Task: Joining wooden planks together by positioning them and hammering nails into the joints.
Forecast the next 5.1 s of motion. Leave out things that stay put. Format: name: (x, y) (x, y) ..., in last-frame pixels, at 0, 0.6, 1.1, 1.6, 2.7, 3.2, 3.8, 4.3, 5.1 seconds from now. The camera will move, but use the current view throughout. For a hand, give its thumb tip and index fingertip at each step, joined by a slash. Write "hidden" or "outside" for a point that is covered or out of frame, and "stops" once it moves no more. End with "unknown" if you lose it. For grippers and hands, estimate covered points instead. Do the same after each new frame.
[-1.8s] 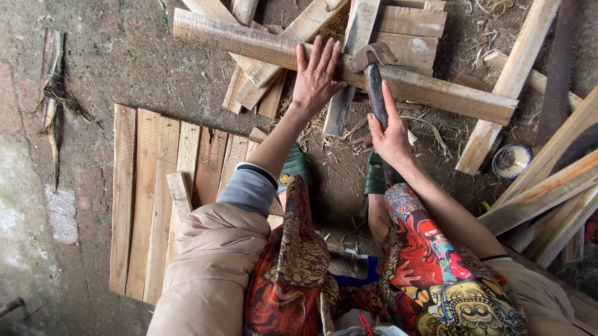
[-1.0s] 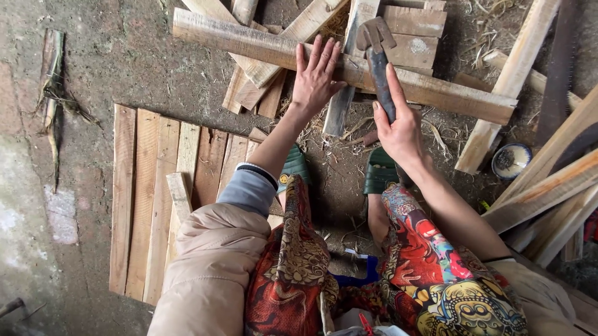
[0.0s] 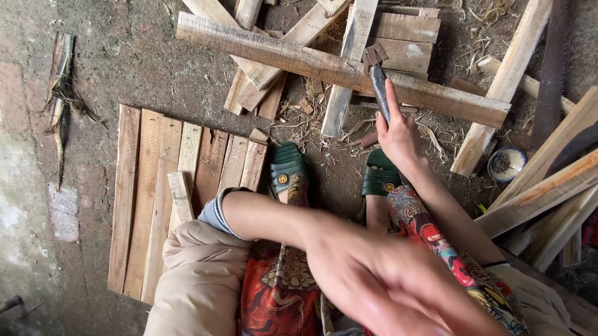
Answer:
left hand: (428, 245)/(461, 257) (443, 309)/outside (340, 64)/(351, 63) (347, 69)/(348, 65) (339, 61)/(341, 60) (342, 60)/(343, 60) (343, 61)/(345, 57) (343, 62)/(344, 58) (341, 64)/(341, 61)
right hand: (382, 114)/(391, 79) (380, 113)/(390, 78) (378, 115)/(388, 81) (376, 116)/(384, 81) (376, 116)/(385, 84) (376, 117)/(385, 84) (368, 114)/(383, 78) (368, 112)/(384, 77) unknown

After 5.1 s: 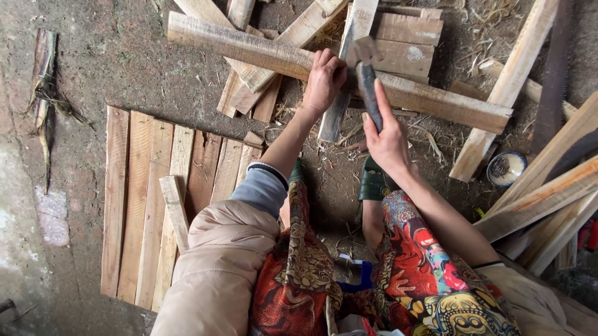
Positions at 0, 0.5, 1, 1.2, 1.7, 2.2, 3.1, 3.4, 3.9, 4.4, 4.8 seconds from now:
claw hammer with dark handle: hidden hidden (360, 92) (372, 91) (364, 93) (363, 95) (365, 92) (365, 89) stops
left hand: (339, 71)/(339, 68) (337, 72)/(337, 71) (339, 69)/(338, 71) (339, 70)/(339, 70) (338, 71)/(338, 73) (336, 77)/(336, 62) (339, 103)/(333, 74) (345, 117)/(333, 73) (348, 114)/(334, 71) stops

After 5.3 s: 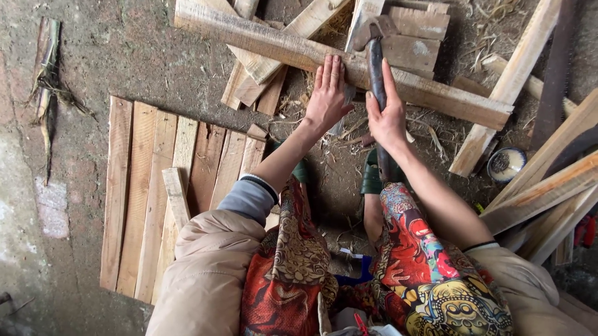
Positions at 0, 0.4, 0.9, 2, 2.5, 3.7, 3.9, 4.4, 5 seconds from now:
left hand: (354, 107)/(341, 62) (353, 108)/(342, 62) (354, 108)/(342, 63) (351, 107)/(340, 63) (352, 107)/(341, 63) (354, 108)/(343, 63) (355, 109)/(343, 62) (346, 68)/(341, 57) (350, 59)/(345, 56)
right hand: (366, 99)/(382, 64) (369, 102)/(385, 65) (368, 99)/(384, 63) (370, 106)/(384, 72) (371, 106)/(386, 72) (372, 111)/(384, 75) (375, 113)/(387, 76) stops

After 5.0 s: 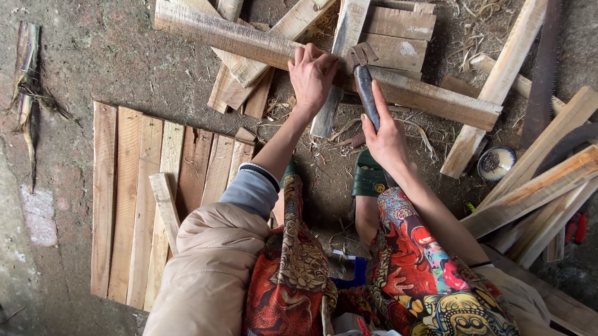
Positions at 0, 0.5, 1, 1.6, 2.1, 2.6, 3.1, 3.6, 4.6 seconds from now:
claw hammer with dark handle: (366, 91) (366, 85) (362, 87) (366, 86) (365, 88) (358, 87) (363, 95) (374, 82) (381, 78)
left hand: (342, 61)/(336, 58) (340, 61)/(334, 61) (340, 61)/(334, 64) (341, 62)/(335, 63) (341, 62)/(334, 63) (341, 63)/(333, 62) (328, 64)/(324, 47) (334, 65)/(330, 55) (341, 64)/(329, 57)
right hand: (365, 117)/(378, 82) (364, 118)/(379, 79) (359, 117)/(374, 82) (362, 116)/(378, 81) (360, 115)/(374, 82) (359, 114)/(369, 80) (365, 124)/(375, 90) (369, 115)/(386, 78) (375, 112)/(393, 70)

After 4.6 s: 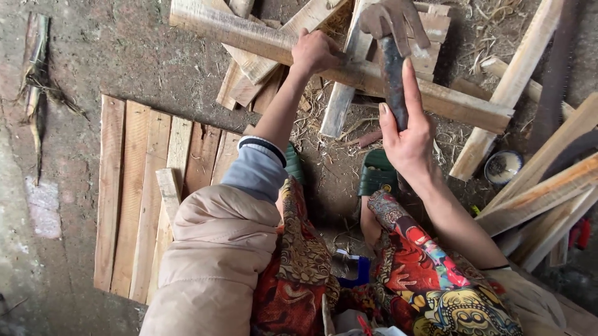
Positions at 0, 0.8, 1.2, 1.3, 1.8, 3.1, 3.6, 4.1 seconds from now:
claw hammer with dark handle: (394, 77) (383, 76) (367, 86) (378, 82) (404, 86) (370, 89) (376, 88) (383, 90)
left hand: (350, 63)/(339, 56) (344, 60)/(338, 53) (346, 59)/(339, 53) (345, 59)/(340, 53) (343, 58)/(340, 53) (337, 55)/(332, 57) (332, 55)/(327, 62) (323, 54)/(321, 62)
right hand: (386, 111)/(408, 69) (377, 108)/(397, 69) (367, 113)/(382, 77) (374, 113)/(393, 78) (388, 112)/(413, 83) (371, 114)/(387, 80) (369, 115)/(387, 80) (374, 117)/(394, 86)

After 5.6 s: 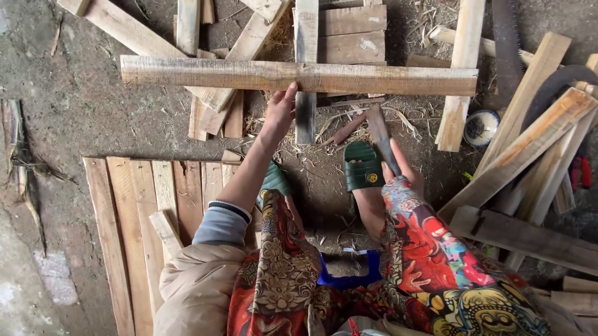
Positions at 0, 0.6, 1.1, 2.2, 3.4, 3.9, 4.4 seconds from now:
frame of joined wooden planks: (301, 77) (296, 75) (297, 75) (271, 77) (303, 43) stops
left hand: (294, 85)/(294, 85) (286, 79)/(285, 91) (304, 82)/(294, 89) (234, 83)/(249, 90) (305, 109)/(309, 113) (305, 107)/(310, 116) (304, 129)/(299, 106)
right hand: (380, 163)/(391, 140) (439, 119)/(453, 105) (439, 108)/(458, 106) (429, 94)/(442, 88) (410, 56)/(415, 28) (327, 124)/(302, 90) (326, 118)/(302, 89)

